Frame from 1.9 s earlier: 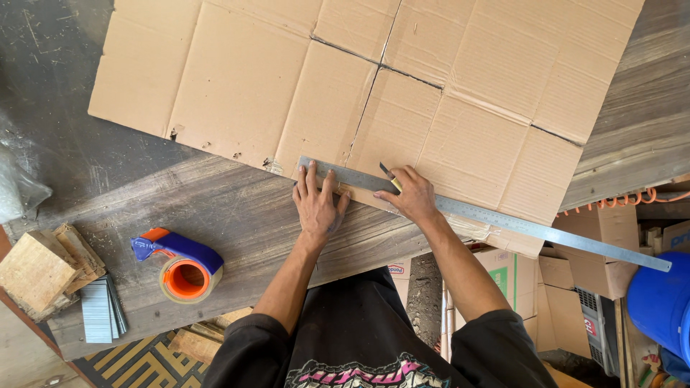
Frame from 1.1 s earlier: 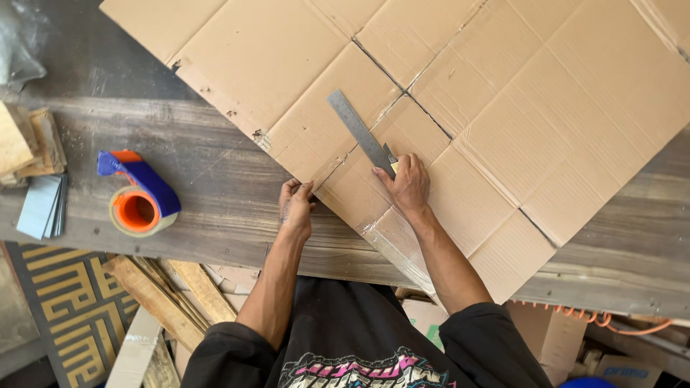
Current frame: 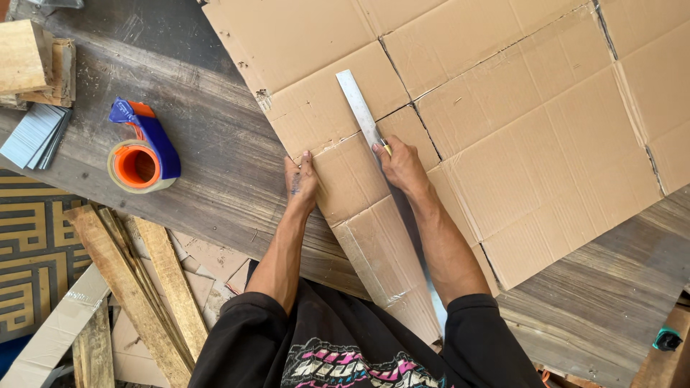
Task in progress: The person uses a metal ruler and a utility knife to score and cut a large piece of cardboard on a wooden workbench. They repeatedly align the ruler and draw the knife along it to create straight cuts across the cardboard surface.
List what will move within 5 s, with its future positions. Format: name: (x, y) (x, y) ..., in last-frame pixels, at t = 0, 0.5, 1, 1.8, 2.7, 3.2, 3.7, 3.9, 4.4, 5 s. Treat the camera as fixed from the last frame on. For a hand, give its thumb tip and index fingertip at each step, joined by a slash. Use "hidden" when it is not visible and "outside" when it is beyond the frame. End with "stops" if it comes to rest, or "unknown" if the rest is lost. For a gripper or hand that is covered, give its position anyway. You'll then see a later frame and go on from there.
large flattened cardboard box: (464, 124) (464, 122) (465, 127) (487, 130) (487, 130) (487, 130) (487, 130) (487, 130) (487, 130) (391, 116)
long steel ruler: (417, 246) (441, 236) (443, 236) (446, 239) (444, 237) (449, 248) (458, 259) (461, 265) (465, 269) (451, 266)
yellow and black utility knife: (389, 152) (385, 159) (385, 159) (384, 159) (382, 159) (384, 167) (383, 167) (383, 168) (380, 169) (375, 183)
left hand: (304, 151)/(304, 156) (315, 154)/(314, 155) (314, 153)/(314, 155) (360, 180)/(334, 151) (358, 191)/(328, 144) (357, 191)/(328, 147) (356, 188)/(331, 144) (353, 184)/(331, 142) (353, 196)/(332, 152) (312, 158)/(280, 150)
right hand: (377, 146)/(384, 152) (372, 152)/(384, 157) (373, 152)/(386, 158) (372, 152)/(385, 158) (371, 153)/(383, 159) (372, 162)/(385, 166) (373, 161)/(383, 163) (373, 162)/(384, 165) (370, 162)/(383, 166) (365, 172)/(379, 181)

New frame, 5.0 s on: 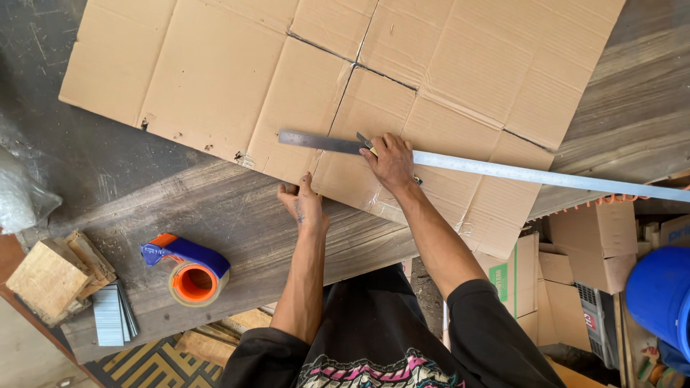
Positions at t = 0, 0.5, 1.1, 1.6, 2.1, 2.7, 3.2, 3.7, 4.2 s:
large flattened cardboard box: (345, 92) (329, 84) (323, 75) (302, 82) stops
long steel ruler: (491, 169) (510, 183) (531, 188) (576, 183) (577, 179) (582, 162) (637, 131) (665, 127) outside
yellow and black utility knife: (375, 152) (411, 160) (467, 146) (488, 155) (507, 144) (535, 132) (573, 100) (580, 80) (594, 81)
left hand: (311, 174)/(282, 187) (363, 194)/(354, 196) (411, 173)/(375, 165) (479, 169)/(457, 141) (483, 158)/(475, 125) (494, 154)/(495, 115) (539, 118)/(532, 81) (550, 95)/(543, 59) (554, 89)/(549, 53)
right hand: (359, 150)/(377, 148) (395, 159)/(411, 156) (455, 145)/(467, 146) (478, 155)/(487, 154) (490, 144)/(504, 138) (518, 132)/(527, 128) (557, 99)/(564, 93) (567, 79)/(573, 77) (567, 74)/(573, 66)

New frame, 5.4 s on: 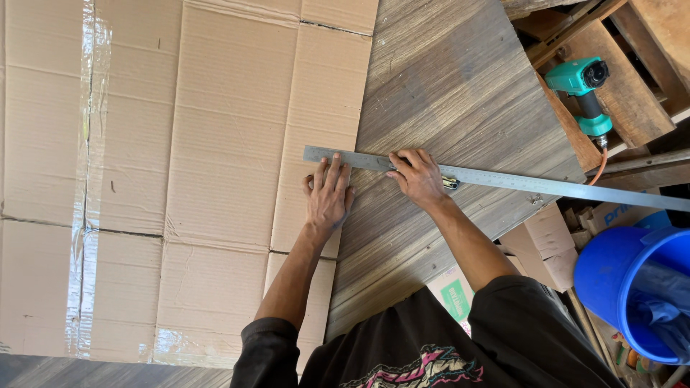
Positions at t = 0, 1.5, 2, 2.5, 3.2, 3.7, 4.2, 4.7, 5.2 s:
yellow and black utility knife: (423, 175) (429, 176) (429, 176) (429, 176) (426, 176) (426, 174) (397, 165) (401, 164) (395, 156)
left hand: (352, 189)/(347, 165) (349, 189)/(354, 165) (349, 189)/(354, 165) (349, 189)/(355, 166) (349, 190)/(354, 166) (364, 184)/(354, 167) (370, 181)/(355, 166) (373, 181)/(356, 166) (372, 167)/(355, 166)
right hand: (388, 172)/(389, 156) (395, 174)/(396, 159) (396, 172)/(396, 157) (395, 173)/(397, 158) (395, 174)/(397, 158) (402, 170)/(400, 161) (382, 153)/(383, 149) (389, 151)/(389, 148) (375, 142)/(375, 140)

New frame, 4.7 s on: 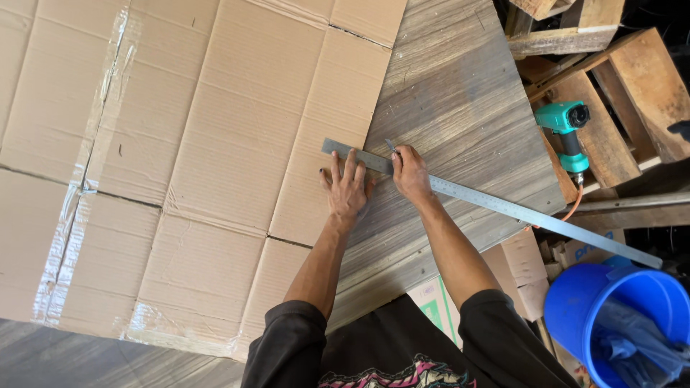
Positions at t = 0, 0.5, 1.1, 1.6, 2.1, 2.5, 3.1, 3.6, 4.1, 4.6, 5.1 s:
long steel ruler: (492, 203) (495, 193) (441, 185) stops
yellow and black utility knife: (403, 168) (399, 159) (381, 135) (381, 137) (379, 137) (379, 137) (378, 137) (375, 135) (374, 136) (372, 137) (359, 141)
left hand: (375, 180)/(362, 165) (377, 167)/(361, 163) (378, 167)/(350, 150) (379, 168)/(346, 150) (378, 167)/(339, 151) stops
right hand: (394, 154)/(394, 151) (383, 143)/(382, 142) (366, 130)/(367, 132) (366, 134)/(367, 136) (363, 132)/(363, 138) (363, 135)/(361, 139) (362, 135)/(361, 139) (371, 151)/(361, 143) (372, 151)/(363, 145) (358, 138)/(367, 142) (343, 142)/(353, 141)

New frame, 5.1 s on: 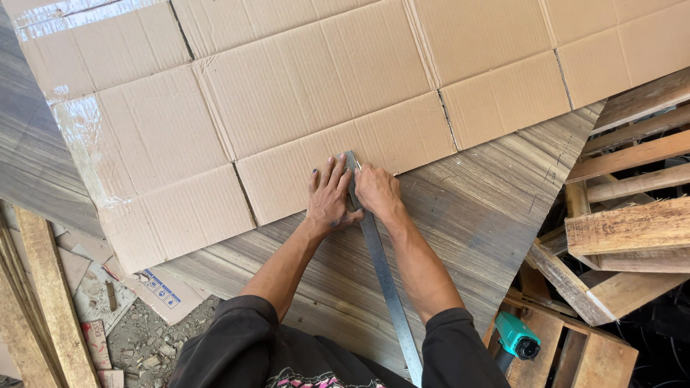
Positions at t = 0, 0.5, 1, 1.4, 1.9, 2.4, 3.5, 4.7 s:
yellow and black utility knife: (369, 183) (369, 182) (369, 182) (369, 182) (371, 180) (370, 178) (406, 127) (390, 168)
right hand: (358, 171)/(365, 179) (358, 170)/(366, 178) (357, 169)/(366, 176) (358, 170)/(366, 178) (358, 169)/(367, 175) (359, 172)/(366, 179) (365, 140)/(374, 141) (369, 160)/(383, 172)

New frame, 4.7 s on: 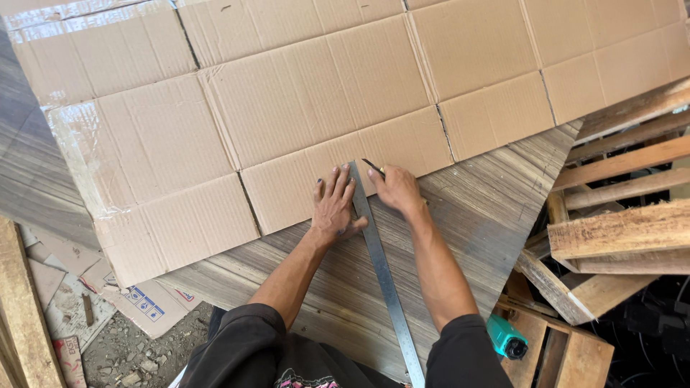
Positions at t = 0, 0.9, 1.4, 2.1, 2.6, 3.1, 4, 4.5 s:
long steel ruler: (386, 282) (401, 311) (407, 287) (348, 196) (342, 194) (320, 161) (327, 177) (323, 182)
yellow and black utility knife: (391, 180) (339, 207) (256, 206) (233, 208) (225, 210) (224, 212) (223, 232) (219, 237)
left hand: (363, 220)/(354, 181) (320, 193)/(309, 176) (235, 203)/(219, 196) (187, 233)/(174, 227) (182, 240)/(175, 234) (174, 243)/(137, 230) (162, 244)/(117, 234) (160, 244)/(122, 235)
right hand: (371, 172)/(383, 183) (325, 204)/(334, 208) (239, 218)/(253, 211) (202, 226)/(222, 211) (191, 231)/(212, 211) (191, 231)/(214, 213) (198, 238)/(210, 232) (191, 238)/(207, 235)

